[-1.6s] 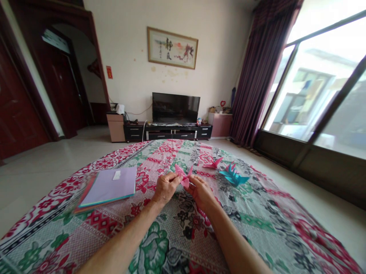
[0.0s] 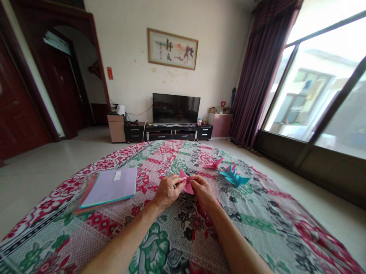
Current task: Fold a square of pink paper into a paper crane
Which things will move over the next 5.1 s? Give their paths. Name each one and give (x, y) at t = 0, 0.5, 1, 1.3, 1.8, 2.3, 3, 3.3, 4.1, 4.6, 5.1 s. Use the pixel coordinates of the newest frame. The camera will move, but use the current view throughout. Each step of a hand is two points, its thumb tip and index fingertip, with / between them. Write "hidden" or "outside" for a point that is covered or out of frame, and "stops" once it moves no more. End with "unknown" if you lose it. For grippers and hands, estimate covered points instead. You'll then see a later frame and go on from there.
left hand: (185, 183)/(187, 183) (186, 186)/(187, 182) (182, 185)/(187, 182) (180, 181)/(184, 182) (182, 180)/(183, 183) (185, 183)/(185, 177) (184, 181)/(187, 179) (184, 181)/(186, 181) (180, 180)/(187, 176) (182, 182)/(187, 178) (178, 177)/(178, 176)

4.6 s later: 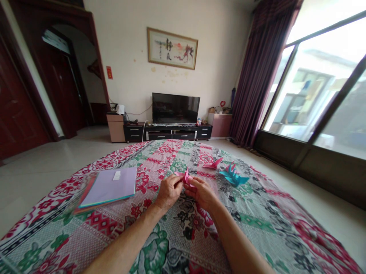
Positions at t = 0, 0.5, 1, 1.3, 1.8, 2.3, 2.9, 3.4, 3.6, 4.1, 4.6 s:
light pink paper crane: (186, 180) (183, 182) (182, 183) (183, 184) (187, 184) (209, 179) (209, 169) (206, 170) (208, 171) (214, 172) (213, 171)
left hand: (182, 182)/(187, 177) (177, 177)/(177, 175) (175, 179)/(176, 176) (174, 180)/(176, 177) (176, 180)/(178, 177) (197, 174)/(198, 172) (199, 165)/(200, 162) (196, 166)/(196, 163) (197, 166)/(198, 164) (205, 166)/(205, 164) (205, 168)/(205, 165)
right hand: (188, 178)/(188, 178) (187, 181)/(188, 183) (189, 182)/(191, 182) (190, 182)/(191, 183) (196, 181)/(195, 181) (218, 185)/(219, 177) (214, 186)/(209, 188) stops

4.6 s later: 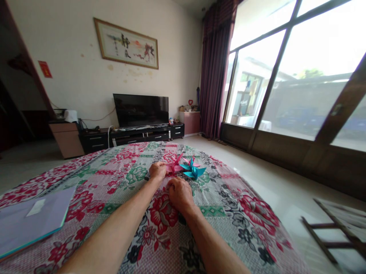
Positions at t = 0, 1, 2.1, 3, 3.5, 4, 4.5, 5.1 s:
left hand: (166, 167)/(167, 164) (162, 168)/(162, 164) (150, 168)/(152, 169) (103, 186)/(111, 181) (155, 179)/(161, 175) (165, 178)/(171, 175) (168, 177)/(173, 174) (166, 172)/(168, 171)
right hand: (173, 185)/(168, 186) (173, 185)/(168, 187) (173, 186)/(168, 188) (158, 170)/(154, 167) (182, 152)/(183, 151) (183, 154)/(181, 154) (184, 150)/(182, 150) (186, 149)/(183, 149)

